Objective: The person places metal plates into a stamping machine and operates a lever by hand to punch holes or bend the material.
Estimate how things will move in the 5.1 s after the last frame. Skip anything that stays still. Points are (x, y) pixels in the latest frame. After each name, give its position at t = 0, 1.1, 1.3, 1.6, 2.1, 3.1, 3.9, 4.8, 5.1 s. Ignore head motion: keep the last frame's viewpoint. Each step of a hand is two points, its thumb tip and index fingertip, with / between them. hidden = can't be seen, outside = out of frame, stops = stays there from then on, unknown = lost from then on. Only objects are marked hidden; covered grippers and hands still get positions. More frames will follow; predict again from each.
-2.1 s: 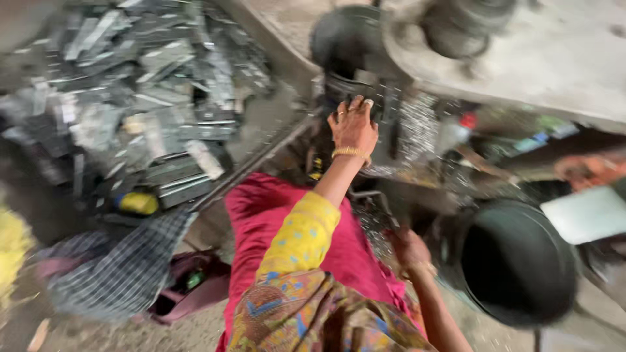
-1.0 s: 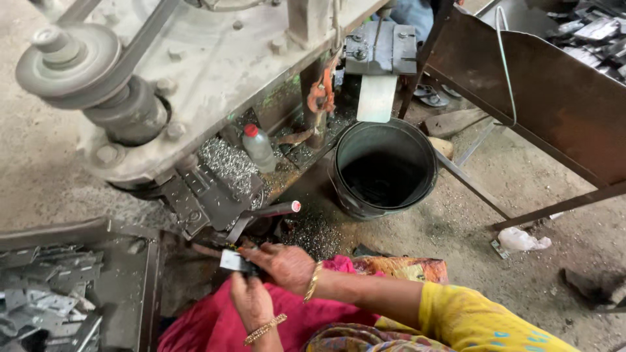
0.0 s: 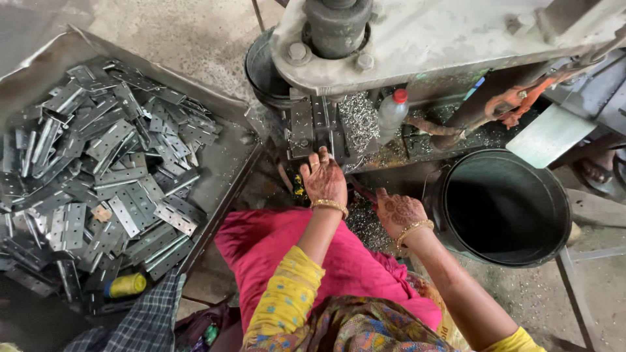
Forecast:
perforated steel hinge: (328, 147) (325, 139) (326, 135) (324, 128) (318, 114) (309, 112) (325, 145) (324, 146) (315, 131)
left hand: (336, 166)/(326, 155) (337, 164)/(329, 154) (334, 160)/(329, 151) (331, 156)/(323, 147) (330, 139)/(325, 132) (324, 133)/(320, 121) (335, 154)/(333, 147) (334, 158)/(330, 150) (332, 150)/(325, 143)
right hand: (378, 205)/(384, 194) (374, 212)/(383, 204) (372, 213)/(384, 206) (371, 216)/(383, 211) (373, 216)/(386, 216) (371, 221)/(383, 215) (372, 211)/(383, 203) (376, 209)/(388, 200) (373, 223)/(384, 215)

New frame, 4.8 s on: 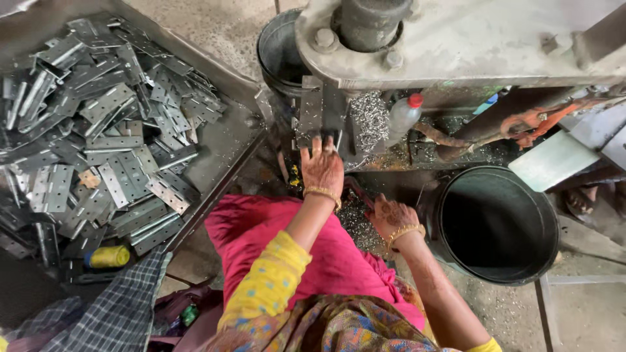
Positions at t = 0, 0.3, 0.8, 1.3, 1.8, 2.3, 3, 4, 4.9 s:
perforated steel hinge: (332, 142) (324, 126) (327, 121) (327, 108) (323, 95) (323, 112) (323, 112) (324, 101) hidden
perforated steel hinge: hidden hidden hidden hidden hidden (211, 133) (263, 148) (328, 131) (330, 105)
left hand: (334, 155)/(331, 146) (333, 146)/(327, 138) (333, 143)/(332, 126) (334, 141)/(332, 132) (331, 126)/(327, 114) (241, 129)/(219, 121) (256, 149)/(252, 138) (333, 146)/(328, 136) (331, 126)/(328, 112)
right hand: (368, 212)/(381, 204) (362, 224)/(374, 218) (363, 224)/(373, 220) (367, 223)/(377, 219) (362, 221)/(373, 213) (383, 192)/(387, 189) (376, 199)/(382, 194) (368, 224)/(382, 224) (367, 224)/(382, 219)

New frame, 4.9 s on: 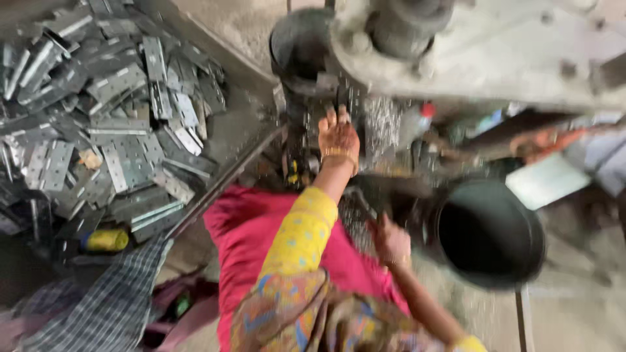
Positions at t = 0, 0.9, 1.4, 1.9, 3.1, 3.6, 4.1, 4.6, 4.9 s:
bent metal lever with red handle: (362, 203) (359, 205) (363, 190) (360, 188) (360, 205) (362, 207) (365, 215) (360, 202) (365, 204)
perforated steel hinge: (342, 106) (340, 100) (347, 136) (337, 134) (347, 112) stops
perforated steel hinge: hidden hidden hidden hidden hidden hidden (216, 118) (333, 137) (340, 147)
left hand: (341, 126)/(339, 112) (341, 122)/(339, 109) (355, 149)/(356, 141) (341, 155)/(336, 146) (338, 148)/(338, 133) (291, 141)/(281, 124) (227, 116)/(227, 118) (327, 141)/(325, 126) (345, 164)/(340, 155)
right hand: (367, 225)/(381, 222) (362, 226)/(373, 223) (371, 201)/(381, 194) (376, 205)/(383, 197) (369, 229)/(381, 228) (366, 235)/(379, 228) (368, 238)/(378, 236) (367, 225)/(379, 220) (374, 217)/(385, 211)

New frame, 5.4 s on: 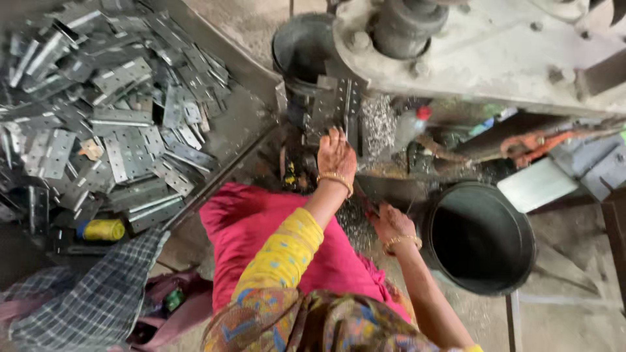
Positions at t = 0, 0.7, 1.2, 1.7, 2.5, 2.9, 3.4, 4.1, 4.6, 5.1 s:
perforated steel hinge: (343, 132) (343, 126) (347, 119) (346, 100) (349, 127) (348, 125) (350, 120) (349, 101) (346, 103) (354, 98)
left hand: (345, 150)/(340, 142) (344, 143)/(341, 131) (349, 135)/(344, 127) (348, 126)/(346, 112) (362, 135)/(357, 129) (358, 135)/(360, 133) (355, 136)/(350, 128) (346, 133)/(344, 123) (351, 129)/(348, 117) (228, 157)/(231, 137)
right hand: (367, 218)/(379, 219) (367, 218)/(379, 219) (370, 225)/(380, 226) (365, 228)/(374, 227) (373, 203)/(385, 196) (370, 218)/(383, 211) (364, 227)/(376, 226) (369, 224)/(384, 224) (366, 225)/(377, 223) (370, 217)/(382, 214)

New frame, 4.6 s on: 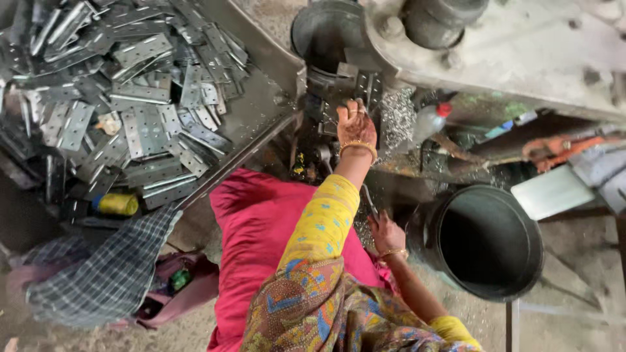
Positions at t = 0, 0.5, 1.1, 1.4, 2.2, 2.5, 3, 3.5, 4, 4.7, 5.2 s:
bent metal lever with red handle: (369, 198) (376, 188) (396, 177) (396, 177) (373, 199) (370, 195) (371, 195) (370, 196) (377, 188) (381, 178) (368, 188)
perforated steel hinge: (369, 91) (378, 86) (378, 86) (378, 86) (378, 82) (375, 79) (377, 77) hidden hidden hidden hidden
perforated steel hinge: hidden (214, 106) (358, 158) (346, 138) (368, 117) (367, 113) (367, 110) (367, 100) (371, 105) (370, 132) (363, 112)
left hand: (368, 119)/(366, 107) (240, 135)/(245, 115) (352, 158)/(351, 145) (346, 136)/(347, 127) (361, 136)/(356, 125) (364, 137)/(359, 127) (360, 130)/(357, 122) (360, 121)/(359, 111) (358, 141)/(356, 127) (362, 147)/(358, 139) (362, 139)/(358, 130)
right hand: (371, 218)/(383, 217) (376, 211)/(388, 209) (353, 178)/(367, 150) (372, 164)/(376, 146) (368, 217)/(381, 220) (372, 216)/(386, 218) (367, 218)/(379, 223) (374, 215)/(389, 222) (382, 198)/(395, 196) (388, 196)/(397, 191) (371, 212)/(384, 219)

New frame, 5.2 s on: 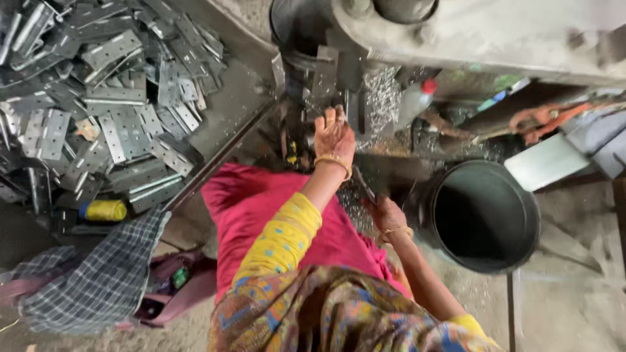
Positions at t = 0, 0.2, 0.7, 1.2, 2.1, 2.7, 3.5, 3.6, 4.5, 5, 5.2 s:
bent metal lever with red handle: (362, 185) (367, 185) (366, 193) (367, 195) (371, 193) (370, 198) (370, 193) (364, 193) (370, 187) (368, 194) (369, 193)
perforated steel hinge: (343, 110) (347, 110) (350, 102) (351, 98) (352, 89) (352, 89) hidden hidden hidden hidden hidden
perforated steel hinge: hidden hidden hidden hidden (160, 102) (351, 145) (350, 106) (349, 102) (351, 96) (354, 90) (354, 91)
left hand: (350, 137)/(346, 128) (348, 133)/(345, 127) (355, 123)/(350, 114) (352, 124)/(350, 113) (179, 98)/(170, 93) (371, 166)/(358, 141) (354, 124)/(349, 114) (355, 120)/(351, 109) (349, 115)/(348, 102) (354, 109)/(353, 96) (349, 111)/(348, 99)

